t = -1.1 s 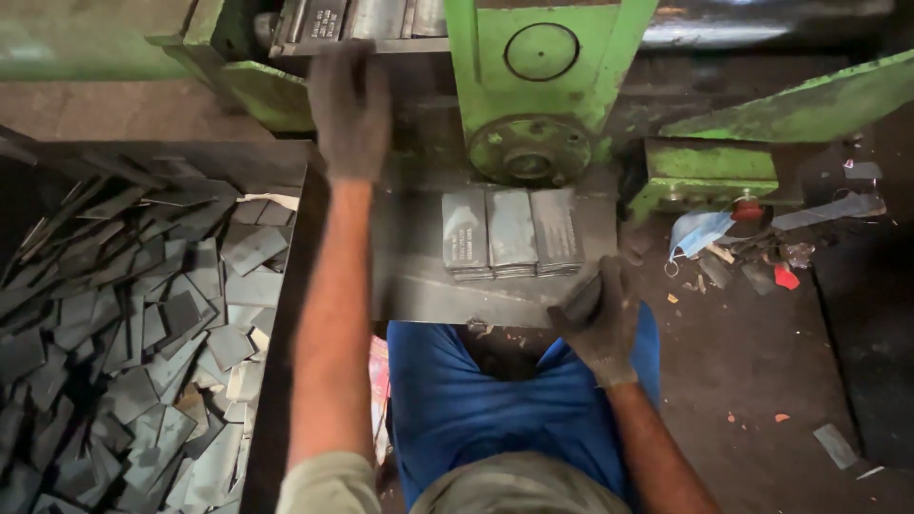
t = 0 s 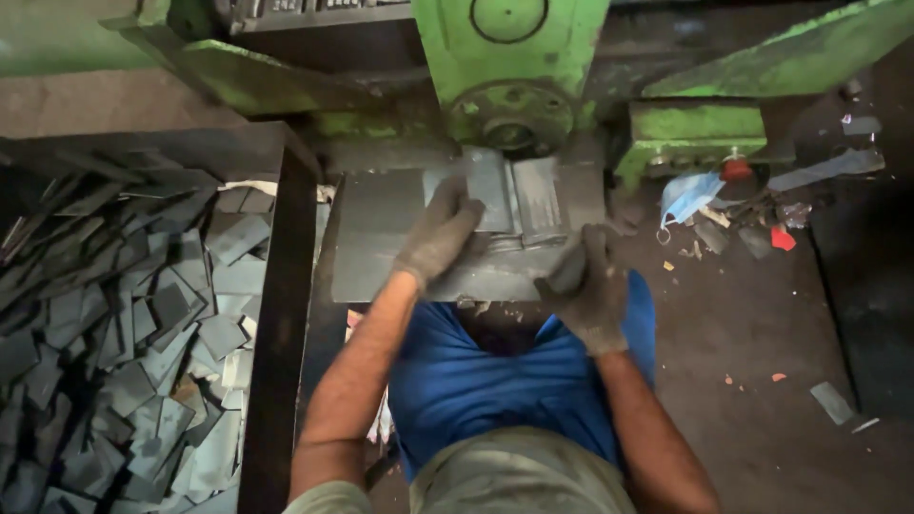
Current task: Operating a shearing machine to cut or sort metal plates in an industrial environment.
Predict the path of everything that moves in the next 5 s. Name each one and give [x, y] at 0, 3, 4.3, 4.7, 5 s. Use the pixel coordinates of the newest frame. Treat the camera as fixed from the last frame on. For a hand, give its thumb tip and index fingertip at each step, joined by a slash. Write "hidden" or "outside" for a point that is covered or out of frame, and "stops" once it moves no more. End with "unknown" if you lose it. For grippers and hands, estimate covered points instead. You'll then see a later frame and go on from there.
stamped grey metal plate: [487, 191] [510, 203] stops
rectangular steel blank: [566, 268] [569, 273] [605, 229] stops
right hand: [539, 281]/[585, 227] [544, 289]/[586, 232] [584, 242]/[611, 191] [587, 240]/[614, 196] [585, 243]/[611, 199]

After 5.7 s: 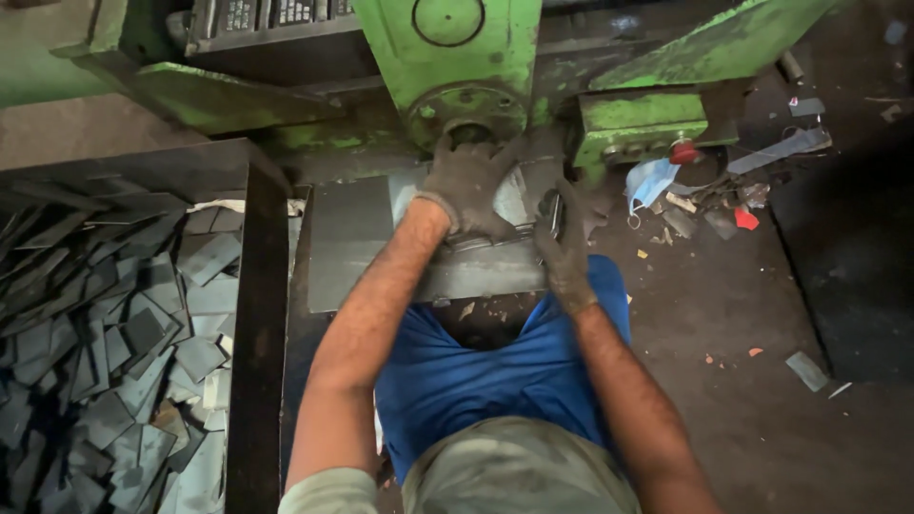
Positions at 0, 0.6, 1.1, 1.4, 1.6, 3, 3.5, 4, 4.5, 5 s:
stamped grey metal plate: [511, 197] [496, 178] stops
rectangular steel blank: [554, 214] [556, 210] [576, 162] [341, 126] [235, 8] hidden hidden hidden outside outside
left hand: [506, 240]/[519, 138] [369, 190]/[362, 155] [354, 240]/[340, 215] [344, 243]/[335, 220] [340, 241]/[327, 218] [345, 242]/[318, 207] [340, 247]/[311, 206] [350, 246]/[328, 215] [347, 243]/[322, 209] [346, 245]/[325, 216]
right hand: [539, 228]/[560, 181] [537, 207]/[566, 172] [554, 166]/[578, 122] [339, 185]/[302, 51] [249, 72]/outside [207, 41]/outside [223, 43]/outside [206, 42]/outside outside [222, 36]/outside

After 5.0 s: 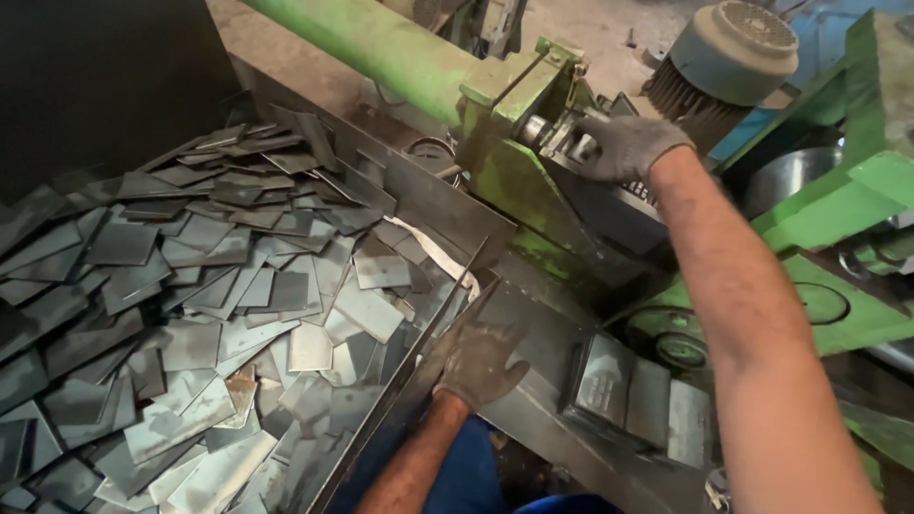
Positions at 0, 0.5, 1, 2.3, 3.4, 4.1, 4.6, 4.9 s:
rectangular steel blank: [612, 129] [618, 114] [653, 133] [653, 154] [672, 185] [644, 157] hidden hidden
rectangular steel blank: [578, 146] [597, 138] stops
right hand: [583, 171]/[578, 125] [639, 120]/[633, 98] [702, 115]/[705, 98] [661, 147]/[667, 137] [675, 162]/[675, 150] [630, 179]/[632, 146] [640, 165]/[652, 161] [675, 198]/[670, 182]

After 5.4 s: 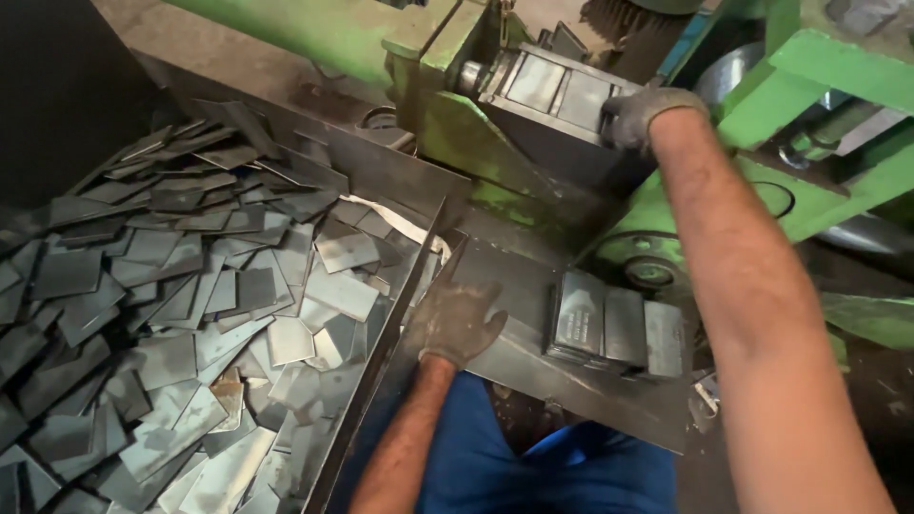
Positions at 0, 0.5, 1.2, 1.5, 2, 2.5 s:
right hand: [630, 137]/[605, 98] [641, 124]/[638, 113] [645, 109]/[651, 98] [644, 115]/[651, 104] [603, 103]/[608, 97] [571, 107]/[586, 89]

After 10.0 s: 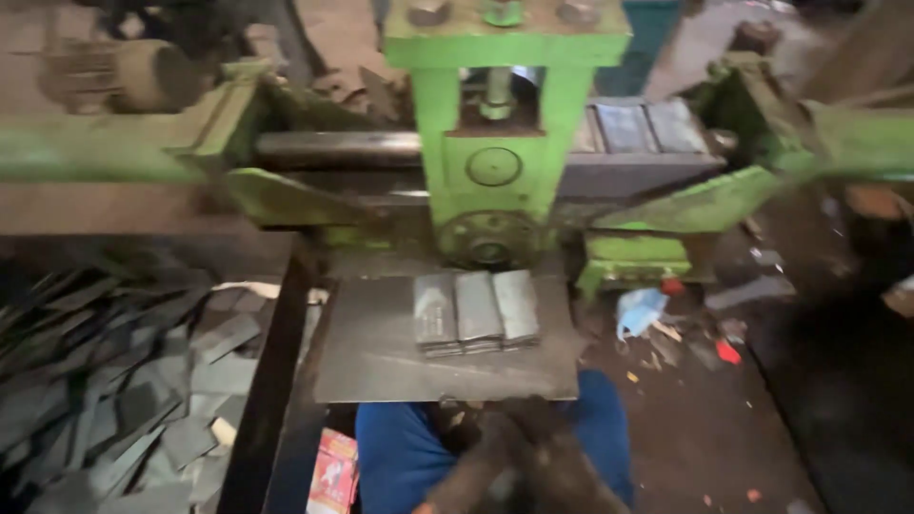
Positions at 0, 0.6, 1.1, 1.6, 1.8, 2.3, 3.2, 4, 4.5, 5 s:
rectangular steel blank: [674, 127] [647, 129] [687, 112] [515, 296] [521, 297] [502, 306] [491, 301] [491, 301] [491, 301] hidden
rectangular steel blank: [624, 128] [624, 128] [624, 128] [624, 128] [624, 128] [624, 128] [624, 128] [617, 172] [455, 307] [454, 311]
small bunch of steel blanks: [350, 391] [354, 353] stops
left hand: [485, 443]/[487, 439] [370, 356]/[341, 331] [367, 350]/[338, 325] [368, 354]/[337, 329] [369, 356]/[337, 329] [371, 359]/[337, 332] [367, 353]/[339, 326] [366, 356]/[335, 335] stops
right hand: [509, 455]/[506, 410] [639, 144]/[667, 142] [716, 143]/[705, 134] [550, 315]/[544, 304] [539, 318]/[532, 310] [528, 327]/[528, 309] [568, 200]/[576, 177] [626, 182]/[620, 164] [468, 319]/[475, 278] [469, 359]/[442, 274]

